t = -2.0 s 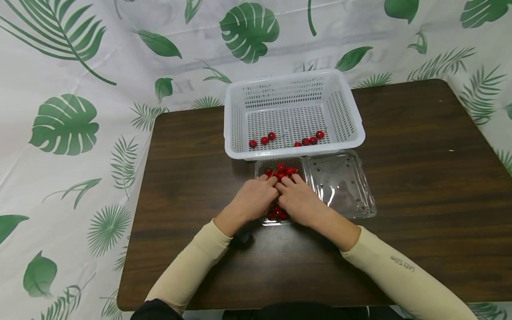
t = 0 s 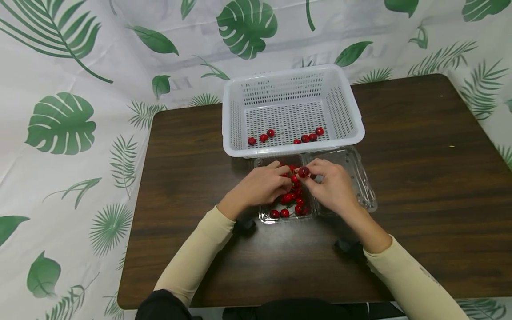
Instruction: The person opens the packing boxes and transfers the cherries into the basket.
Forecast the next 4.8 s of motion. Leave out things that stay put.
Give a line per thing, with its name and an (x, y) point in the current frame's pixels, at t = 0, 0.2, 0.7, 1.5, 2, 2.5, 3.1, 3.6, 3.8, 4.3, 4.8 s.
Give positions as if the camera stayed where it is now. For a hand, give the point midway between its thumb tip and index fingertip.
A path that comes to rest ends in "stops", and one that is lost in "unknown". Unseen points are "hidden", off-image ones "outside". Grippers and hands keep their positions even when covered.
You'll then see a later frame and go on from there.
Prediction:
pair of red cherries: (300, 175) (300, 176) (299, 177) (303, 174) (315, 149) (324, 130) (320, 129) hidden hidden hidden hidden
red cherry with stem: hidden hidden hidden (285, 200) (282, 197) (280, 194) (281, 193) (279, 191) (275, 185) (262, 142) (259, 142)
left hand: (289, 192) (288, 192) (288, 197) (280, 203) (277, 203) (274, 200) (276, 199) (274, 194) (273, 184) (258, 144) (257, 136)
right hand: (302, 176) (302, 177) (302, 180) (306, 174) (318, 152) (329, 130) (324, 130) (324, 133) (323, 137) (307, 169) (293, 193)

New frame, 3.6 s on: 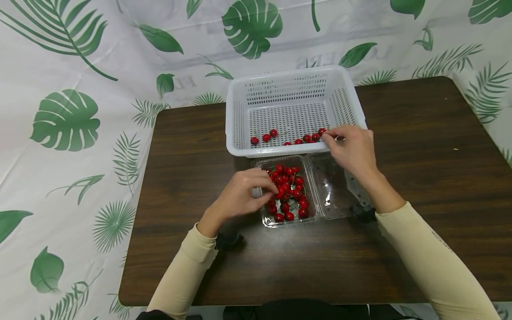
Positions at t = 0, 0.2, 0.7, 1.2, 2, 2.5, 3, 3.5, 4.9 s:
red cherry with stem: (282, 191) (278, 185) (265, 142) (262, 142) (267, 144) stops
red cherry with stem: hidden hidden hidden hidden hidden hidden hidden (285, 197) (295, 192)
left hand: (277, 194) (276, 184) (261, 143) (260, 135) (281, 198) (280, 203) (278, 202) (282, 198) (286, 193)
right hand: (328, 134) (326, 138) (310, 169) (296, 193) (296, 206) (294, 201) (296, 202) (293, 197) (296, 181)

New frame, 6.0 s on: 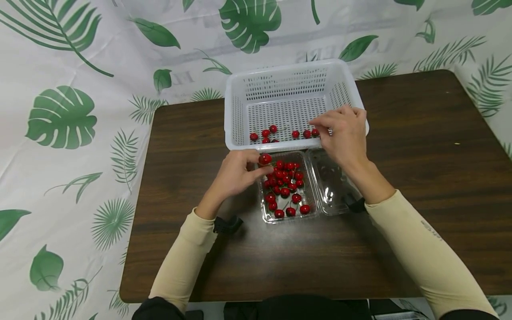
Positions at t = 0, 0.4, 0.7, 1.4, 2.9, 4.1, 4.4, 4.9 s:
pair of red cherries: (266, 163) (259, 146) (249, 129) (259, 133) hidden hidden hidden hidden
left hand: (265, 172) (263, 153) (256, 136) (257, 135) (282, 165) (283, 188) (282, 197) (282, 201)
right hand: (316, 122) (318, 126) (316, 129) (304, 148) (294, 189) (295, 198) (295, 196) (292, 194)

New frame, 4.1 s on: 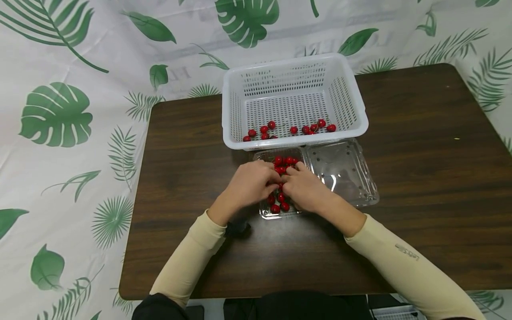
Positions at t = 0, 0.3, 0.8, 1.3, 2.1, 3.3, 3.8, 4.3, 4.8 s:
left hand: (281, 185) (281, 195) (280, 198) (281, 196) (283, 196) (278, 185) stops
right hand: (293, 195) (294, 193) (291, 191) (295, 187) stops

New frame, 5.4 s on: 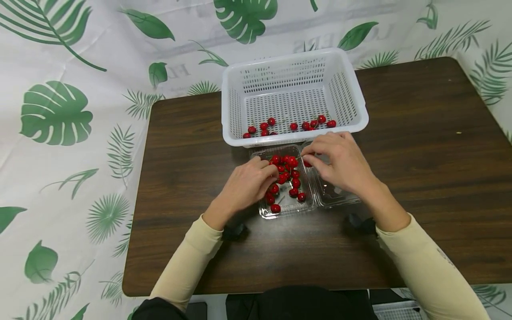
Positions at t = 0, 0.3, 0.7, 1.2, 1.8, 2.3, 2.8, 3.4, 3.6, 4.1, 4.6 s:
pair of red cherries: (300, 163) (312, 131) (317, 118) (312, 123) (305, 128) stops
pair of red cherries: (282, 179) (281, 176) (277, 175) (270, 171) (258, 141) (255, 124) (253, 121) (251, 125) stops
left hand: (278, 180) (278, 176) (276, 171) (271, 160) (259, 127) (253, 109) (252, 112) (272, 134) (270, 160) (272, 170) (274, 165)
right hand: (306, 159) (321, 126) (326, 113) (325, 115) (303, 152) (291, 178) (287, 185) (292, 181) (296, 173) stops

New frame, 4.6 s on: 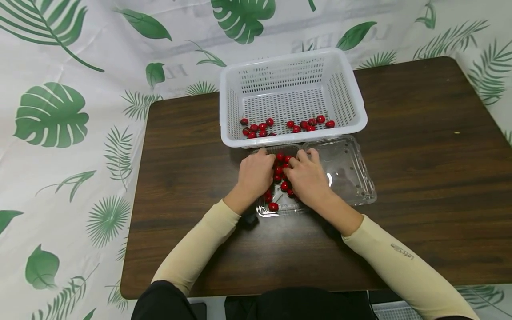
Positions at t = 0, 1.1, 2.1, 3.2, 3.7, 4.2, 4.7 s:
red cherry with stem: hidden (282, 166) (283, 156) (306, 126) stops
red cherry with stem: hidden hidden (272, 156) (276, 160) (272, 152) (262, 114) (257, 129)
left hand: (273, 166) (270, 168) (267, 161) (268, 164) (264, 157) (255, 119) (252, 118)
right hand: (293, 173) (293, 177) (296, 165) (313, 117) (316, 121) (301, 143) (283, 184)

